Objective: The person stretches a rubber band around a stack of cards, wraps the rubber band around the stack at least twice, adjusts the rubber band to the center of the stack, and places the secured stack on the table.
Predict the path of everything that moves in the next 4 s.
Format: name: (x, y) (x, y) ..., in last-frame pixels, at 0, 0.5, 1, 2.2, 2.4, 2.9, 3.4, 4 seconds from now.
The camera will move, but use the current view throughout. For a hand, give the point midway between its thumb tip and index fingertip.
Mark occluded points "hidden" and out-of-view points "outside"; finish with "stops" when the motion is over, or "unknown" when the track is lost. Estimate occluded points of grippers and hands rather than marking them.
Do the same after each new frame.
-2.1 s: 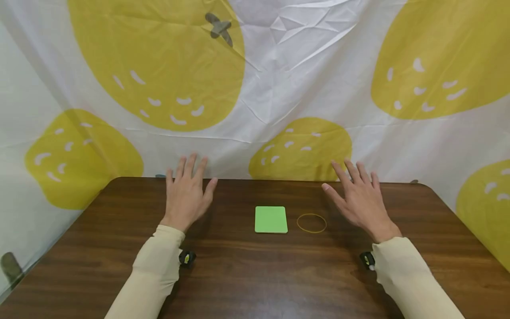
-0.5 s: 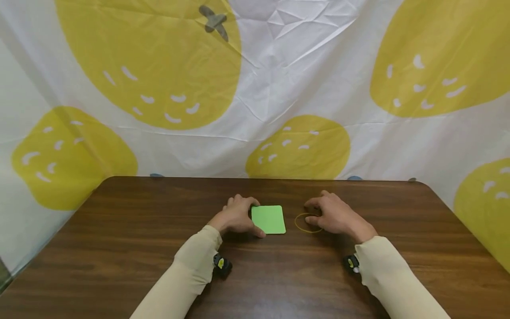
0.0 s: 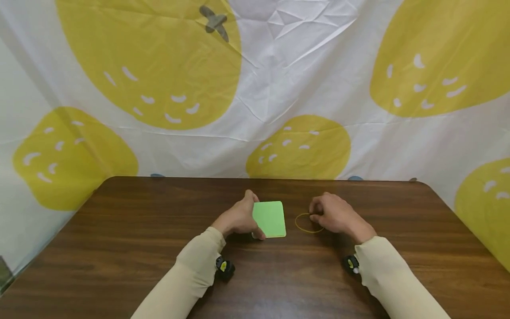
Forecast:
stack of green square cards: (269, 220) (273, 219) (271, 223) (279, 225) (279, 225) (274, 218) (260, 199) (261, 196)
yellow rubber band: (309, 222) (311, 224) (311, 222) (308, 226) (308, 227) (299, 199) (311, 181) (303, 189)
left hand: (264, 216) (266, 214) (261, 217) (267, 221) (268, 222) (265, 217) (252, 207) (253, 205)
right hand: (310, 213) (315, 213) (316, 211) (301, 217) (300, 216) (305, 195) (309, 175) (296, 185)

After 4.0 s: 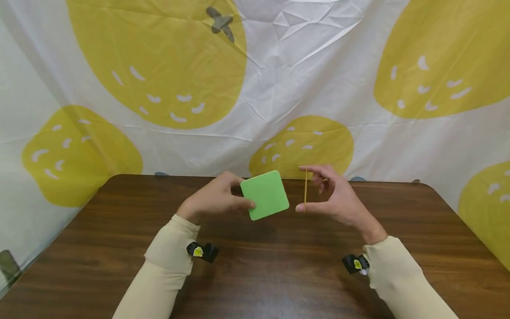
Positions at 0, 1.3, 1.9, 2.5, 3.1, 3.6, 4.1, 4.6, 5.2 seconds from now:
stack of green square cards: (265, 195) (280, 204) (280, 210) (252, 175) (247, 160) (265, 184) (278, 206) (278, 208) (280, 203)
yellow rubber band: (306, 189) (289, 203) (285, 211) (266, 204) (266, 188) (283, 197) (282, 207) (281, 210) (282, 203)
left hand: (257, 204) (275, 203) (272, 207) (250, 179) (246, 164) (261, 182) (270, 203) (272, 204) (275, 193)
right hand: (299, 185) (284, 203) (279, 211) (273, 240) (280, 190) (288, 199) (285, 199) (288, 191) (290, 188)

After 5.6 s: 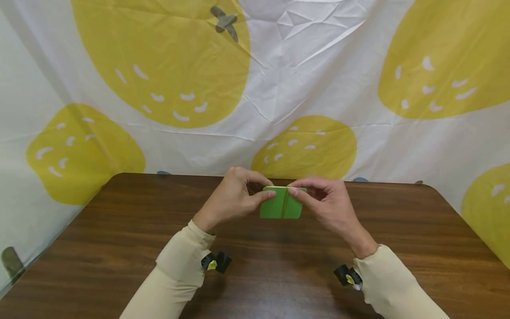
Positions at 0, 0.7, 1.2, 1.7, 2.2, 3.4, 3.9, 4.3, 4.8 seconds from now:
stack of green square cards: (283, 202) (285, 209) (286, 208) (289, 206) (285, 186) (286, 185) (286, 187) (285, 186) (282, 188)
yellow rubber band: (285, 203) (286, 211) (287, 209) (291, 207) (287, 186) (287, 184) (287, 186) (285, 186) (282, 188)
right hand: (292, 189) (286, 193) (290, 191) (292, 189) (291, 196) (284, 206) (285, 207) (287, 201) (294, 190)

